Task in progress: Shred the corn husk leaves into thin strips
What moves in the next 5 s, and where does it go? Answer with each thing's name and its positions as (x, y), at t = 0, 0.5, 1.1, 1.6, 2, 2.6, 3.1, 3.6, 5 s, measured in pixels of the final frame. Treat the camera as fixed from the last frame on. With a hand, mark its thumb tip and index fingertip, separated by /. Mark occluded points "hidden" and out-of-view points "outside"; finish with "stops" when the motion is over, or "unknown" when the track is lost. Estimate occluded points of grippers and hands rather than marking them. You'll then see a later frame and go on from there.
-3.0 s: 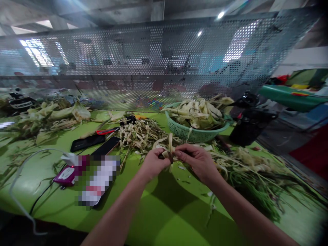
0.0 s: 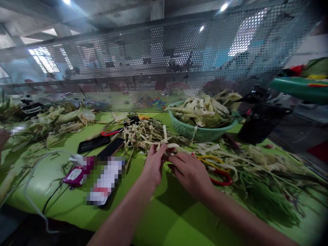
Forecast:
bunch of pale corn husk strips: (167, 147) (169, 148) (170, 149) (166, 150) (172, 151) (173, 151) (181, 157) (176, 156) (180, 152)
left hand: (168, 144)/(164, 144) (170, 146)/(165, 145) (170, 147)/(168, 146) (167, 143)/(165, 146) (172, 146)/(171, 151) (172, 146)/(170, 152) (186, 155)/(182, 164) (187, 168)/(187, 171) (179, 152)/(181, 161)
right hand: (172, 165)/(166, 161) (174, 161)/(171, 157) (175, 162)/(174, 164) (168, 167)/(172, 169) (177, 151)/(180, 155) (181, 148)/(182, 149) (183, 147)/(184, 149) (177, 156)/(177, 154) (180, 150)/(182, 153)

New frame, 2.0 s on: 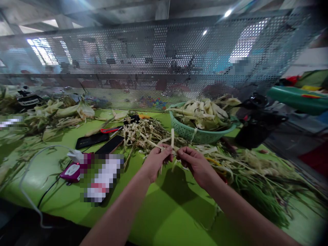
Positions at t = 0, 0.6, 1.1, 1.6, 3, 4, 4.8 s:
bunch of pale corn husk strips: (172, 151) (173, 152) (181, 157) (175, 157) (180, 152) (174, 153) (182, 156)
left hand: (173, 147)/(171, 151) (173, 146)/(170, 152) (186, 156)/(181, 164) (186, 169)/(185, 172) (179, 152)/(180, 162) (172, 147)/(173, 151) (186, 157)/(190, 160)
right hand: (177, 151)/(180, 156) (181, 149)/(182, 150) (184, 148)/(184, 150) (177, 157)/(177, 154) (181, 151)/(182, 154) (178, 154)/(180, 158) (182, 151)/(182, 152)

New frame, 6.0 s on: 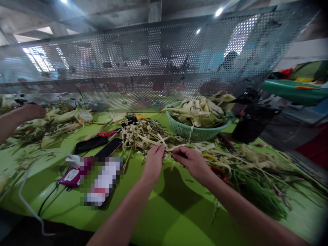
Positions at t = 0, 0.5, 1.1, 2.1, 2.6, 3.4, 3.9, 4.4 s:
bunch of pale corn husk strips: (168, 150) (169, 150) (174, 150) (175, 153) (176, 153) (168, 149) (170, 150) (168, 154)
left hand: (166, 145)/(164, 152) (167, 144)/(165, 153) (175, 150)/(172, 157) (177, 153)/(174, 157) (180, 158)/(179, 162) (169, 147)/(167, 152) (170, 149)/(171, 154) unknown
right hand: (172, 155)/(173, 158) (173, 154)/(173, 156) (176, 150)/(176, 151) (178, 148)/(178, 152) (175, 152)/(177, 152) (170, 157)/(174, 163) (177, 147)/(178, 156) (172, 161)/(170, 165)

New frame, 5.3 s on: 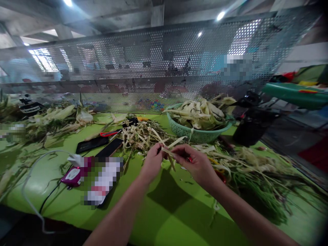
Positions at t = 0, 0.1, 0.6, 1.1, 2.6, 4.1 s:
bunch of pale corn husk strips: (167, 150) (169, 150) (170, 151) (173, 151) (176, 152) (172, 155)
left hand: (166, 152)/(167, 153) (168, 152)/(168, 153) (172, 150)/(170, 154) (175, 152)/(175, 155) (179, 158)/(179, 163) (171, 162)/(170, 164)
right hand: (174, 156)/(172, 153) (175, 154)/(174, 152) (177, 156)/(173, 155) (177, 152)/(177, 154) (176, 154)/(175, 148) (177, 158)/(176, 162)

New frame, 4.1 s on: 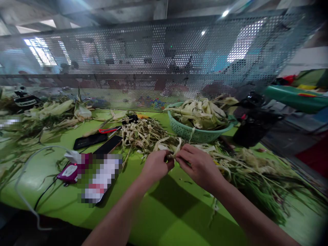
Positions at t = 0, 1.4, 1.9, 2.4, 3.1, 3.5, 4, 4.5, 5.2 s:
bunch of pale corn husk strips: (173, 154) (162, 146) (166, 148) (161, 147) (169, 151) (173, 152) (177, 157) (174, 157) (178, 153)
left hand: (171, 161)/(171, 163) (165, 144)/(164, 144) (170, 147)/(168, 147) (163, 142)/(162, 147) (169, 144)/(164, 152) (174, 148)/(170, 155) (180, 158)/(177, 162) (185, 168)/(181, 172) (177, 151)/(179, 157)
right hand: (178, 158)/(177, 161) (169, 162)/(163, 159) (171, 159)/(169, 158) (169, 165)/(169, 166) (179, 151)/(179, 153) (176, 152)/(174, 153) (180, 148)/(182, 150) (175, 155)/(177, 157) (179, 148)/(179, 153)

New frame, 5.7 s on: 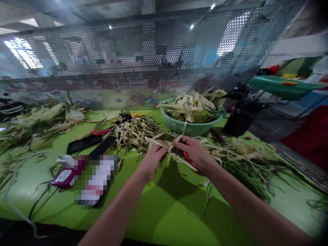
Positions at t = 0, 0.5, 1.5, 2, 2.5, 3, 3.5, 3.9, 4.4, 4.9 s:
bunch of pale corn husk strips: (170, 148) (167, 148) (165, 146) (164, 145) (169, 144) (169, 145) (167, 144) (172, 148) stops
left hand: (169, 146)/(169, 151) (165, 145)/(163, 148) (165, 144)/(165, 145) (163, 142)/(160, 146) (156, 137)/(162, 139) (167, 147)/(167, 145) (168, 146)/(168, 147) (173, 151)/(172, 152) (171, 151)/(169, 153) (171, 146)/(171, 152)
right hand: (173, 142)/(174, 146) (170, 148)/(172, 153) (167, 150)/(170, 152) (169, 148)/(170, 148) (171, 144)/(171, 144) (171, 144)/(170, 145) (169, 145)/(168, 143) (173, 143)/(174, 145) (170, 147)/(173, 147) (172, 146)/(172, 146)

